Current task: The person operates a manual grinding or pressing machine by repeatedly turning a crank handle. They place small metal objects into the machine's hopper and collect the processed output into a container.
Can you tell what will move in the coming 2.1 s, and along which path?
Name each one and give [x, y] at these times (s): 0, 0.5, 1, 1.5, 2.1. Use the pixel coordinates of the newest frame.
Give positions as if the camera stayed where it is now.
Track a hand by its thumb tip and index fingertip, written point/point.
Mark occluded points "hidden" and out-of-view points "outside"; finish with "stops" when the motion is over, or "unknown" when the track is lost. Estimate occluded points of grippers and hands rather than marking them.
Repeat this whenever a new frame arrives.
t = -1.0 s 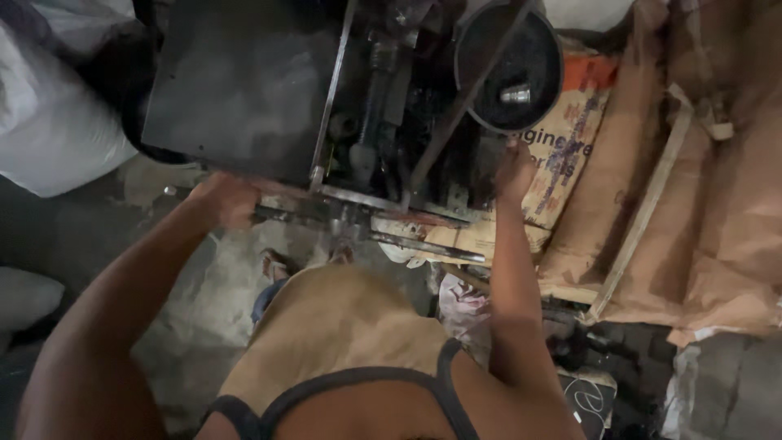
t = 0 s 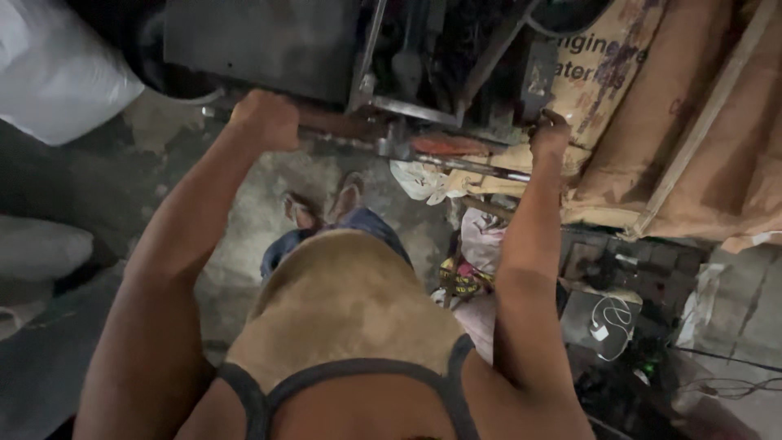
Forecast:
left hand: [294, 143]/[283, 125] [267, 132]/[259, 109] [272, 124]/[261, 115] [271, 141]/[254, 115] [263, 134]/[256, 128]
right hand: [545, 114]/[544, 106] [549, 125]/[545, 122] [543, 37]/[548, 19] outside [616, 56]/[625, 55]

